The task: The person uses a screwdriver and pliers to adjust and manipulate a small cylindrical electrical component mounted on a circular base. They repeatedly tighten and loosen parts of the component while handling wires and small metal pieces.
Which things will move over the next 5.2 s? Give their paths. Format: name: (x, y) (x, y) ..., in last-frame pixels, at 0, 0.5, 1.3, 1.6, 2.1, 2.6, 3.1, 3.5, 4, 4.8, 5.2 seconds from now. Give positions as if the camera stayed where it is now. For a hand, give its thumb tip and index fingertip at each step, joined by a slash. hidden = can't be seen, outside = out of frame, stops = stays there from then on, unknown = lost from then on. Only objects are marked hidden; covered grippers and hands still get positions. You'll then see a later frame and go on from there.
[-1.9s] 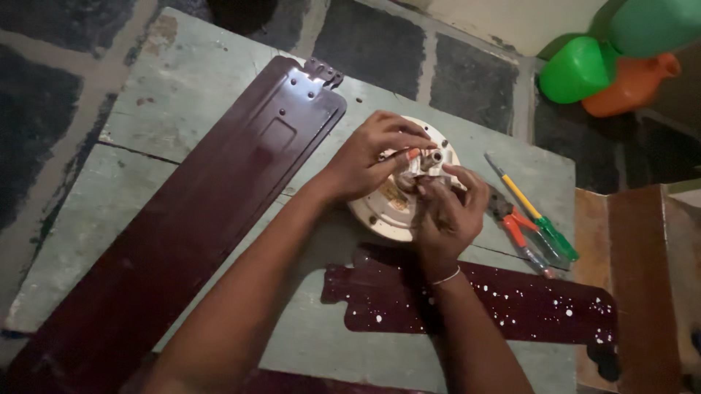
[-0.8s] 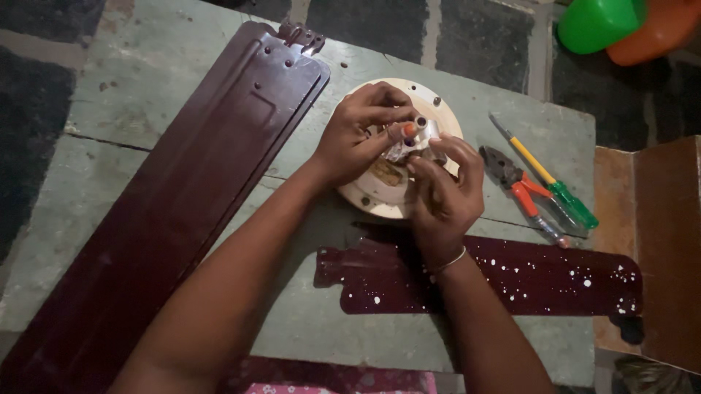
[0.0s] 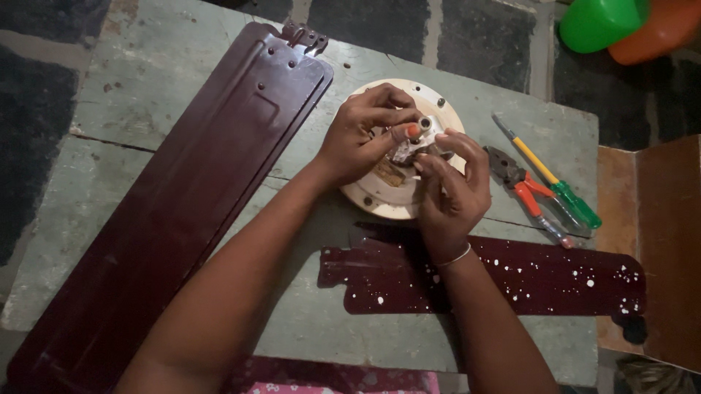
silver cylindrical capacitor with white clamp: (434, 134) (435, 125) (432, 119) (431, 117) (431, 117) (431, 123) stops
left hand: (411, 130)/(420, 116) (413, 133)/(420, 125) (414, 133)/(418, 125) (413, 132)/(416, 121) (412, 129)/(414, 117) (412, 133)/(420, 118) (414, 134)/(426, 119) (411, 135)/(425, 118) (412, 136)/(425, 117) (406, 159)/(429, 116) (406, 161)/(424, 113)
right hand: (418, 162)/(418, 159) (426, 151)/(421, 153) (428, 153)/(430, 140) (432, 150)/(434, 140) (421, 152)/(427, 140) (420, 154)/(428, 141) (426, 159)/(432, 147) (412, 171)/(421, 154) (418, 167)/(424, 162) (431, 160)/(439, 140) (432, 166)/(427, 151)

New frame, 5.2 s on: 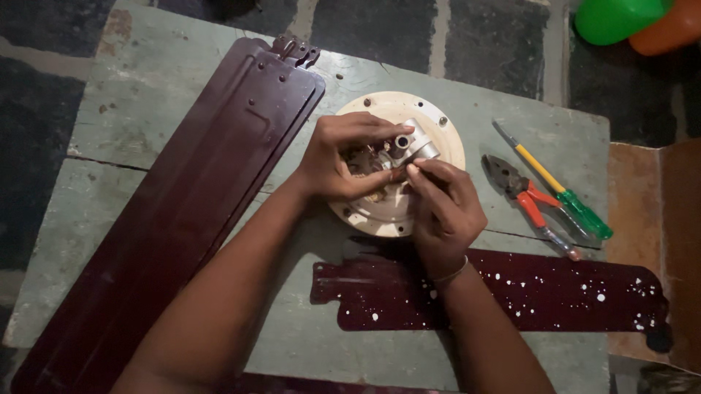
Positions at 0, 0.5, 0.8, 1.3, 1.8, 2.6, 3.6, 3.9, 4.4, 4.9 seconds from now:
silver cylindrical capacitor with white clamp: (419, 140) (422, 144) (421, 145) (419, 145) (419, 146) (421, 148) (421, 163) (421, 163) (424, 154) (425, 148)
left hand: (394, 175)/(409, 127) (391, 175)/(402, 134) (392, 177)/(398, 140) (387, 172)/(399, 137) (393, 176)/(400, 137) (391, 171)/(399, 138) (397, 150)/(419, 139) (399, 151)/(418, 141) (404, 153)/(417, 139) (405, 150)/(415, 134)
right hand: (419, 181)/(412, 166) (409, 180)/(414, 175) (411, 179)/(416, 169) (401, 188)/(405, 171) (407, 182)/(405, 164) (424, 180)/(424, 161) (446, 170)/(448, 151) (444, 171)/(446, 153) (426, 168)/(437, 152) (415, 164)/(437, 150)

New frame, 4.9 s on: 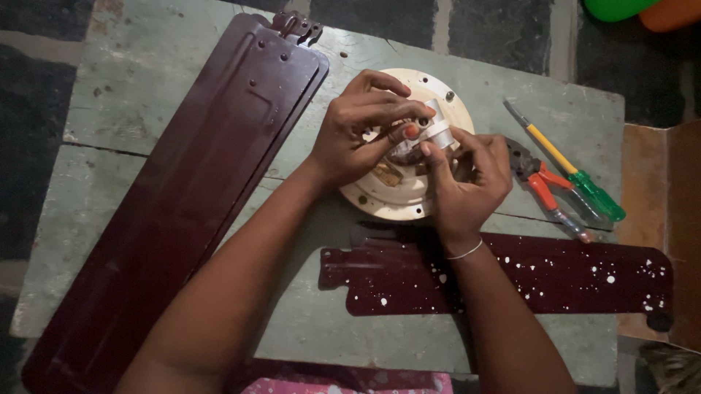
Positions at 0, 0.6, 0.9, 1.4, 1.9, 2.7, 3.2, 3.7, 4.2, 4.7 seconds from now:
left hand: (417, 128)/(428, 111) (415, 127)/(427, 107) (418, 126)/(427, 108) (419, 126)/(427, 107) (417, 127)/(426, 108) (409, 131)/(426, 112) (415, 149)/(424, 111) (410, 143)/(430, 105) (413, 141)/(432, 104) (394, 134)/(429, 93)
right hand: (427, 143)/(449, 128) (427, 147)/(448, 120) (429, 149)/(450, 125) (442, 155)/(442, 139) (465, 143)/(467, 117) (435, 148)/(456, 123) (430, 147)/(454, 127) (427, 148)/(455, 127) (433, 148)/(458, 128) (433, 144)/(463, 122)

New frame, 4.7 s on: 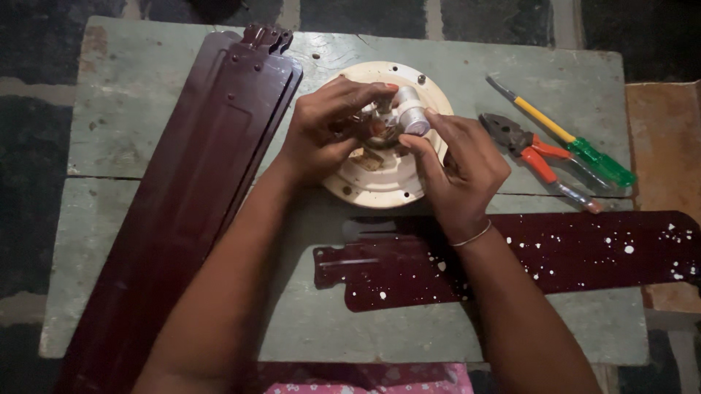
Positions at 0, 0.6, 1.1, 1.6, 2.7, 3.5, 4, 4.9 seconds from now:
left hand: (367, 133)/(389, 87) (381, 129)/(393, 90) (380, 131)/(396, 90) (386, 134)/(398, 95) (388, 140)/(398, 99) (387, 141)/(398, 96) (379, 140)/(391, 97) (383, 128)/(391, 91)
right hand: (403, 138)/(428, 111) (496, 121)/(501, 91) (489, 110)/(492, 96) (423, 149)/(426, 140) (400, 139)/(403, 134) (397, 139)/(398, 132) (497, 117)/(497, 107) (570, 137)/(570, 126)

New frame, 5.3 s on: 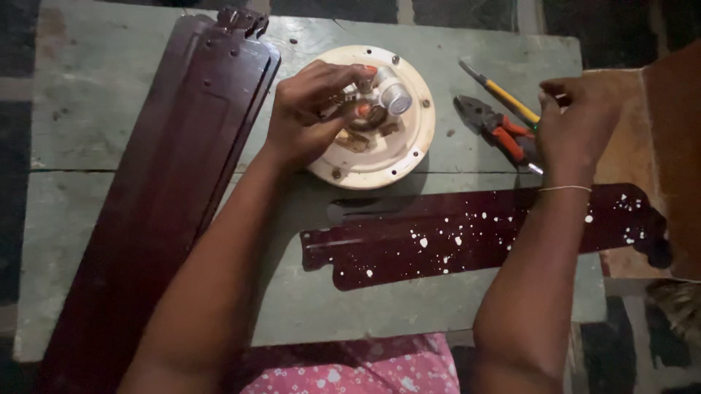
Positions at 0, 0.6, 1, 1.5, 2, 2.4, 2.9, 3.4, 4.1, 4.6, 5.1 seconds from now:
silver cylindrical capacitor with white clamp: (391, 91) (395, 94) (397, 84) (403, 82) (401, 81) (399, 83) (398, 89) (394, 88) (390, 93) (395, 100) (392, 111)
green-handled screwdriver with yellow shaft: (530, 116) (551, 69) (499, 126) (456, 120) (563, 102) (547, 99) (498, 91) (455, 123) (428, 128) (440, 112) (422, 155)
small yellow tester screwdriver: hidden hidden hidden hidden (521, 89) (504, 81) (515, 98) stops
left hand: (366, 107)/(373, 69) (370, 115)/(375, 73) (361, 107)/(375, 65) (368, 108)/(379, 68) (367, 107)/(378, 67) (367, 111)/(377, 67) (371, 121)/(374, 80) (369, 117)/(374, 76) (373, 117)/(374, 80) (377, 121)/(375, 79) (390, 133)/(390, 93)
right hand: (543, 99)/(543, 83) (540, 83)/(542, 64) (452, 125)/(461, 110) (423, 139)/(441, 123) (528, 116)/(539, 108) (513, 96)/(543, 88) (471, 84)/(486, 85) (420, 114)/(432, 98) (396, 124)/(411, 92) (428, 101)/(428, 89) (405, 139)/(423, 144)

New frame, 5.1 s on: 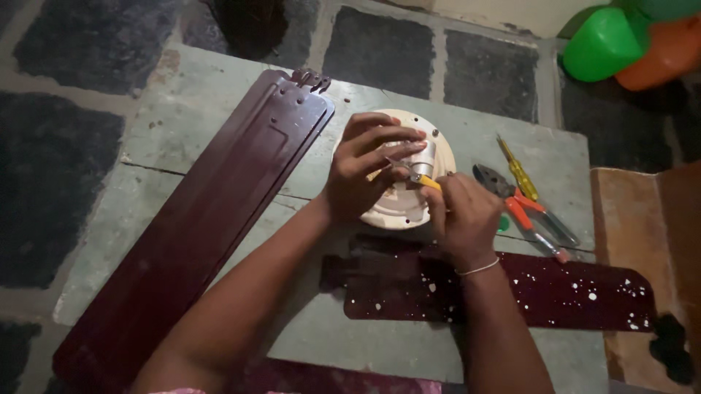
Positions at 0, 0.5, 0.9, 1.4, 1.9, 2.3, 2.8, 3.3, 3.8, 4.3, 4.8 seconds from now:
silver cylindrical capacitor with white clamp: (423, 152) (423, 166) stops
green-handled screwdriver with yellow shaft: (441, 188) (437, 187) (426, 190) (485, 178) (403, 165) (403, 168) (404, 171) (400, 168) stops
left hand: (415, 173)/(419, 143) (399, 150)/(412, 157) (368, 159)/(398, 179) (165, 36)/(219, 38) (364, 176)/(389, 151) (363, 179)/(385, 154) (367, 175)/(387, 157) (360, 178)/(387, 153) (359, 177)/(384, 160) (366, 175)/(379, 161) (364, 175)/(367, 148)
right hand: (425, 184)/(439, 190) (427, 183)/(433, 177) (417, 185)/(433, 171) (471, 168)/(476, 170) (433, 173)/(439, 161) (436, 168)/(438, 156) (435, 170)/(437, 156) (429, 175)/(431, 156) stops

